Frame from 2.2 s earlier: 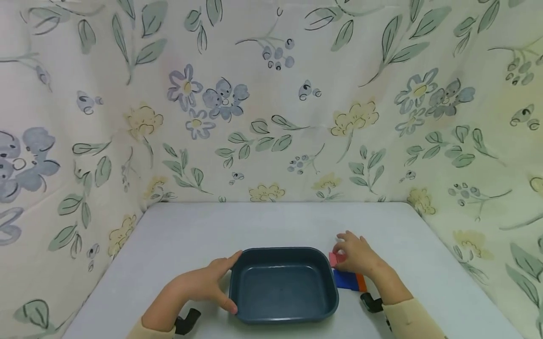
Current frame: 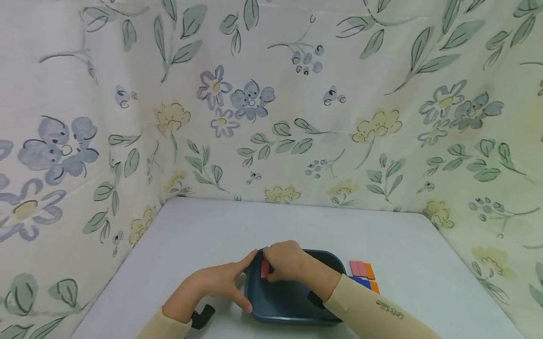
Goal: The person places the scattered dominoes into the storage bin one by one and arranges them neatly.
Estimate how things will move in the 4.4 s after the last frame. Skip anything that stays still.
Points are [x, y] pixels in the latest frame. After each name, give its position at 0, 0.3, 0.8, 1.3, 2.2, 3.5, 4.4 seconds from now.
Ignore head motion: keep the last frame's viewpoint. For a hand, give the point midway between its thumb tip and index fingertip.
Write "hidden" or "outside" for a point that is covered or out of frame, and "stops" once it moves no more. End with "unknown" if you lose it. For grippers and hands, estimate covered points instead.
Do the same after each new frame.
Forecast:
right hand: [268, 274] [266, 278] [264, 280] [271, 276] [321, 264] [357, 269] [354, 264]

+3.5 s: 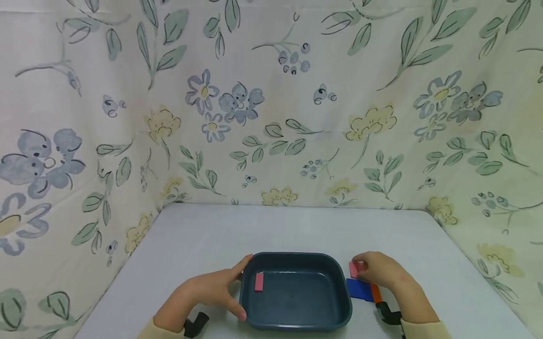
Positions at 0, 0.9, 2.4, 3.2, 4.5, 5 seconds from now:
pink domino: [354, 269] [348, 261] [284, 271] [267, 279] stops
right hand: [355, 271] [352, 266] [286, 277] [269, 285] [267, 286] [290, 283]

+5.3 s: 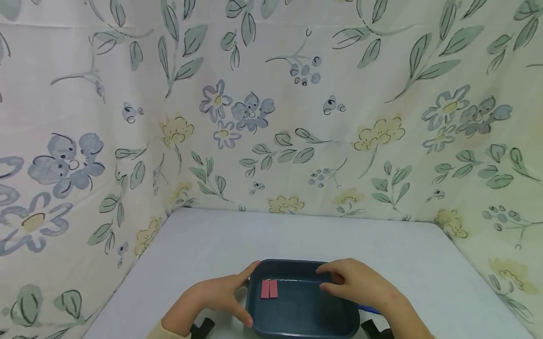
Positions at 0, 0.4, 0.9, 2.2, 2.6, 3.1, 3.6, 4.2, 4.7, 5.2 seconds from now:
pink domino: [368, 280] [368, 280] [369, 280] [361, 269] [339, 272] [309, 275] [288, 279] [283, 286] stops
right hand: [317, 284] [356, 266] [368, 282] [363, 274] [340, 277] [311, 282] [290, 284] [286, 290] [283, 293] [281, 292]

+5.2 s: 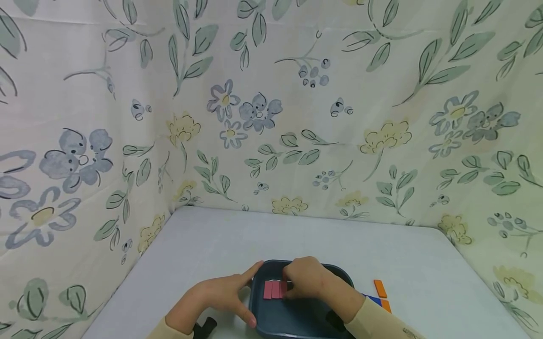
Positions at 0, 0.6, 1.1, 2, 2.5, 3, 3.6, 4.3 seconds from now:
orange domino: [380, 288] [380, 288] [380, 288] [380, 288] [382, 288] [380, 286] [377, 281] [356, 272]
right hand: [285, 293] [305, 290] [323, 286] [372, 276] [381, 287] [381, 288] [379, 286] [359, 280]

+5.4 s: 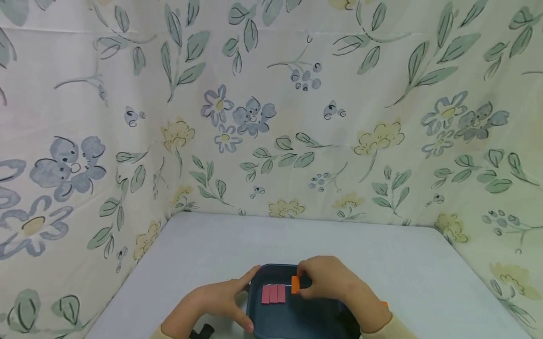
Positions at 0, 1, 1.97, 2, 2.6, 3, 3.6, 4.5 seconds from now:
blue domino: [361, 304] [361, 304] [361, 304] [361, 304] [361, 304] [361, 304] [361, 303] [369, 282]
right hand: [299, 289] [295, 296] [294, 296] [294, 296] [324, 289] [346, 269] [359, 308] [368, 290]

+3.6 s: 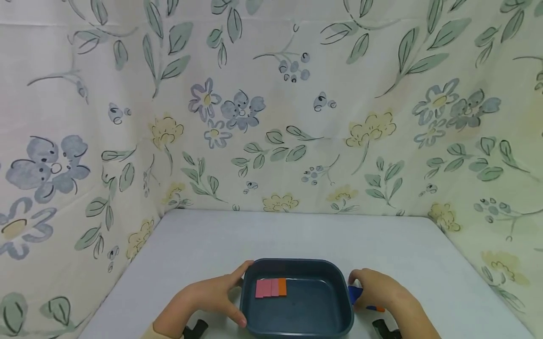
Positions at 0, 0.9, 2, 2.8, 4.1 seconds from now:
blue domino: [354, 295] [361, 274] [292, 300] [259, 311] [255, 307]
right hand: [351, 300] [360, 283] [290, 306] [256, 318] [258, 310]

